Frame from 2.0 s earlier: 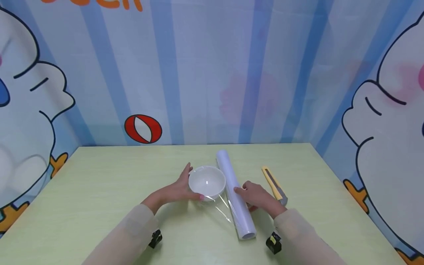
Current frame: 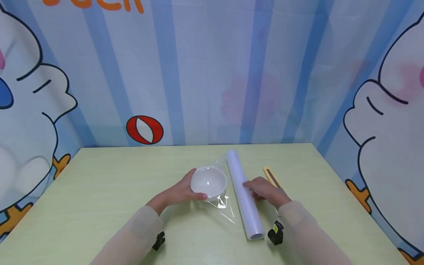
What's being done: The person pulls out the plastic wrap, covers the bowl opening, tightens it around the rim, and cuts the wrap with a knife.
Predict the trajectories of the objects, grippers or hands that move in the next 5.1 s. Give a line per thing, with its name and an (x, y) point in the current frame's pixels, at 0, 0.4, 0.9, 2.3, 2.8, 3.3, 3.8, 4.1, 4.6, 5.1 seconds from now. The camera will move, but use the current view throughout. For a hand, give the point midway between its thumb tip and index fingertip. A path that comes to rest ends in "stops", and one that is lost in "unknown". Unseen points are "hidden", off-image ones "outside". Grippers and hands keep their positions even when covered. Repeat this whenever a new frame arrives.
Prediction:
roll of plastic wrap: (244, 194) (247, 194) (250, 194) stops
yellow and gray utility knife: (273, 180) (273, 180) (273, 180) (273, 180) (273, 180) (273, 180) (273, 180) (276, 183) (276, 184) (272, 172)
right hand: (244, 183) (245, 182) (247, 183) (250, 183) (250, 183) (250, 182) (265, 178) (276, 187) (272, 186) (267, 173)

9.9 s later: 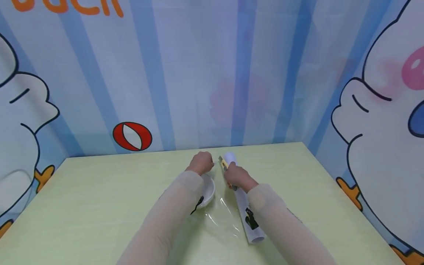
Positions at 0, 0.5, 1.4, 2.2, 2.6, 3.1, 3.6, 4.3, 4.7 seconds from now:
yellow and gray utility knife: (225, 168) (227, 169) (240, 182) (260, 213) (281, 239) (291, 245) (283, 224) (280, 194) (280, 194)
left hand: (211, 163) (209, 163) (209, 161) (210, 158) (210, 158) (210, 157) (196, 163) (190, 187) (191, 186)
right hand: (229, 168) (229, 169) (237, 180) (255, 208) (275, 230) (283, 234) (278, 217) (267, 187) (270, 185)

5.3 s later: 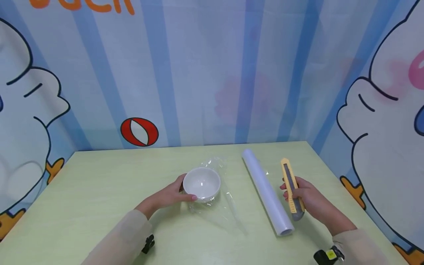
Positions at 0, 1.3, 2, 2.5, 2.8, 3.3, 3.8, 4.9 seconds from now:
right hand: (281, 181) (283, 185) (271, 166) (234, 155) (220, 153) (216, 157) (221, 168) (217, 183)

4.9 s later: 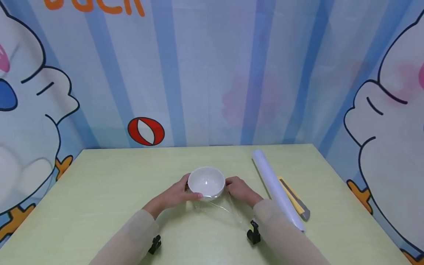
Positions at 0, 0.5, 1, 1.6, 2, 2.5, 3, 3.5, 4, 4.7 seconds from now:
clear plastic wrap sheet: (220, 196) (220, 196) (220, 197) (217, 195) (216, 193) (215, 192) (216, 193) (211, 188) stops
right hand: (222, 184) (223, 190) (227, 185) (227, 200) (227, 194) (228, 191) (234, 192) (226, 182) stops

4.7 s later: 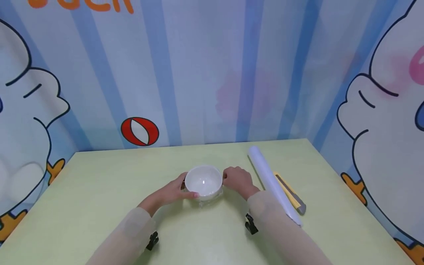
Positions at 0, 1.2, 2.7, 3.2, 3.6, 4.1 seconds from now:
right hand: (224, 178) (219, 194) (218, 172) (224, 180) stops

